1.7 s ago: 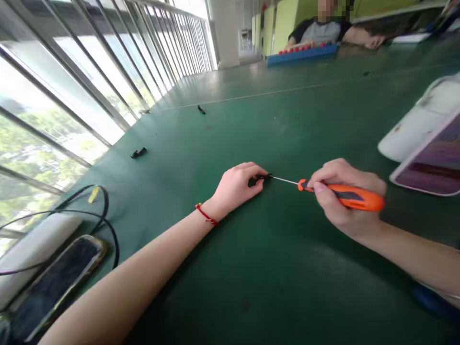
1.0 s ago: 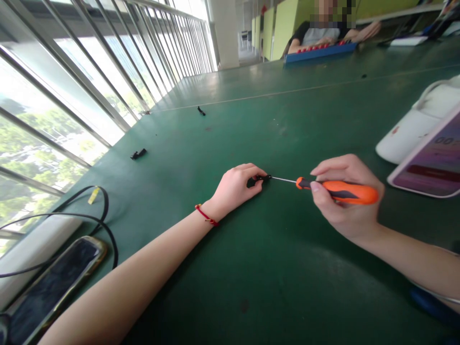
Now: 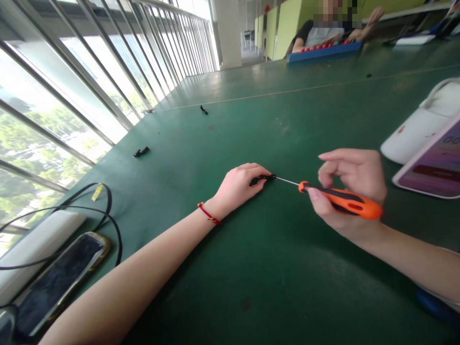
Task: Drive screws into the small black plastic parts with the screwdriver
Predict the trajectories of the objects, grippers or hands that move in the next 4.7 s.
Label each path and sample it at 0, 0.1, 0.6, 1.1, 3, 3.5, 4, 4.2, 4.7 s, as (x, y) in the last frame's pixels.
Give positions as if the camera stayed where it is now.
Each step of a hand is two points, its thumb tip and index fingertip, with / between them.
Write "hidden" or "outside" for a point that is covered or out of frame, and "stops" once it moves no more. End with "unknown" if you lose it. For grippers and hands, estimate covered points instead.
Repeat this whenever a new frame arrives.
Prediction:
orange and black screwdriver: (330, 196) (329, 196) (330, 196) (326, 188) hidden hidden (320, 194) (309, 189) (302, 188)
small black plastic part: (263, 178) (263, 178) (263, 178) (262, 177) (263, 177) (263, 177) (264, 178) (267, 177) (276, 182)
left hand: (262, 180)/(272, 178) (263, 180)/(273, 178) (262, 180)/(272, 178) (263, 180)/(272, 178) (264, 180)/(272, 178) (263, 180)/(272, 178) (264, 182)/(271, 179) (266, 181)/(273, 178) (274, 187)/(277, 181)
right hand: (306, 190)/(315, 167) (305, 191)/(301, 187) (304, 190)/(302, 180) (304, 187)/(309, 170) unknown

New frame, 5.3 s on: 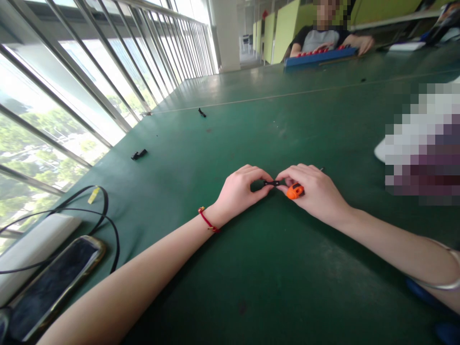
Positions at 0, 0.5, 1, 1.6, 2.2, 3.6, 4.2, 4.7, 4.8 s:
orange and black screwdriver: (297, 190) (296, 191) (294, 191) (296, 189) (323, 184) (308, 185) (305, 186) stops
small black plastic part: (272, 183) (271, 183) (271, 184) (270, 183) (270, 188) (145, 178) stops
left hand: (271, 187)/(272, 185) (271, 187)/(272, 186) (271, 187)/(271, 186) (273, 186)/(271, 183) (271, 195)/(272, 194) (145, 177)/(134, 181) (148, 177)/(138, 182) stops
right hand: (281, 186)/(279, 185) (281, 187)/(279, 187) (279, 188)/(279, 187) (280, 185)/(280, 186) (301, 177)/(299, 174) (298, 184)/(291, 178) (294, 187)/(289, 181) stops

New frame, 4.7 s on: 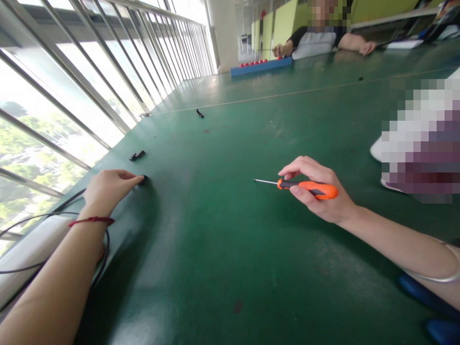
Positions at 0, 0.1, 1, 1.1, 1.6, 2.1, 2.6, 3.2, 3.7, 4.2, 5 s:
orange and black screwdriver: (298, 186) (298, 186) (297, 187) (297, 187) (297, 187) (296, 187) (296, 187) (295, 187) (297, 185) (294, 183) (310, 190)
small black plastic part: (143, 179) (143, 179) (143, 180) (143, 180) (142, 180) (143, 180) (143, 180) (143, 180) (148, 179) (241, 175) (254, 174)
left hand: (147, 178)/(136, 183) (147, 177)/(135, 183) (146, 178)/(134, 183) (146, 176)/(134, 182) (144, 177)/(134, 183) (146, 176)/(133, 184) (146, 177)/(134, 183) (145, 178)/(134, 182) (148, 180)/(143, 179) (245, 177)/(246, 176) (258, 176)/(262, 174)
right hand: (286, 188)/(282, 181) (286, 189)/(282, 182) (285, 190)/(282, 182) (284, 190)/(282, 183) (284, 190)/(282, 183) (284, 190)/(281, 184) (284, 191)/(281, 184) (283, 191)/(280, 184) (287, 183)/(284, 181) (287, 190)/(285, 182) (294, 191)/(295, 191)

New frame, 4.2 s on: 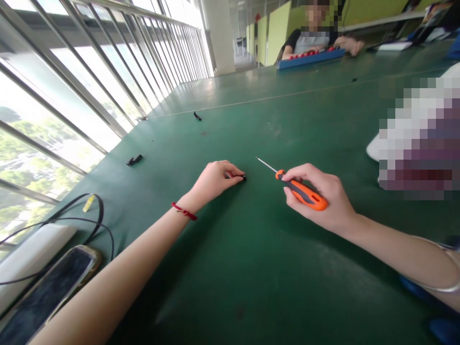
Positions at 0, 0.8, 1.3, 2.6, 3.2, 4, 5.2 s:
orange and black screwdriver: (293, 185) (309, 192) (305, 189) (307, 189) (310, 190) (312, 191) (311, 184)
small black plastic part: (240, 177) (253, 177) (252, 176) (254, 177) stops
left hand: (244, 179)/(245, 178) (257, 178)/(261, 176) (256, 178)/(261, 176) (258, 178)/(263, 177) (258, 178)/(264, 177) (258, 180)/(265, 177) (257, 182)/(264, 179)
right hand: (286, 192)/(284, 184) (294, 193)/(294, 194) (293, 190)/(292, 190) (295, 188)/(294, 191) (297, 191)/(297, 193) (297, 190)/(304, 169) (299, 189)/(301, 172)

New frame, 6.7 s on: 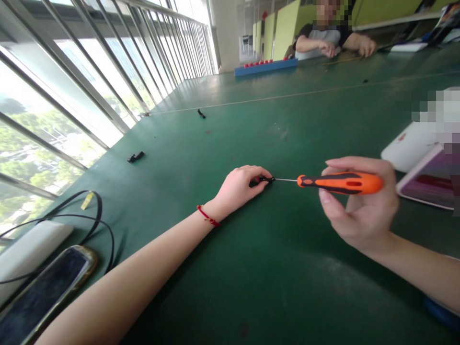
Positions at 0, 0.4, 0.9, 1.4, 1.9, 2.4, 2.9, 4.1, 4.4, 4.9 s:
orange and black screwdriver: (329, 182) (330, 193) (330, 183) (328, 182) (329, 185) (329, 188) (324, 184) (327, 197) (326, 199) (326, 200)
right hand: (316, 194)/(330, 168) (317, 195)/(320, 179) (316, 195)/(329, 170) (316, 197)/(336, 164) (312, 199)/(339, 160) (317, 196)/(328, 172) (315, 195)/(324, 168) (314, 194)/(313, 179) (306, 200)/(321, 163) (307, 200)/(325, 159)

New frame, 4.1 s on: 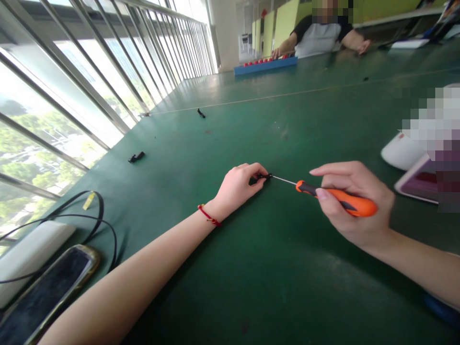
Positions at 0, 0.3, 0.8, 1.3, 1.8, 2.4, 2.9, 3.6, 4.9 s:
right hand: (314, 192)/(312, 177) (306, 198)/(320, 161) (307, 198)/(324, 157) (307, 201)/(326, 159) (312, 197)/(333, 162) (315, 197)/(334, 156) (313, 193)/(315, 172) (313, 196)/(328, 159) (312, 194)/(306, 185)

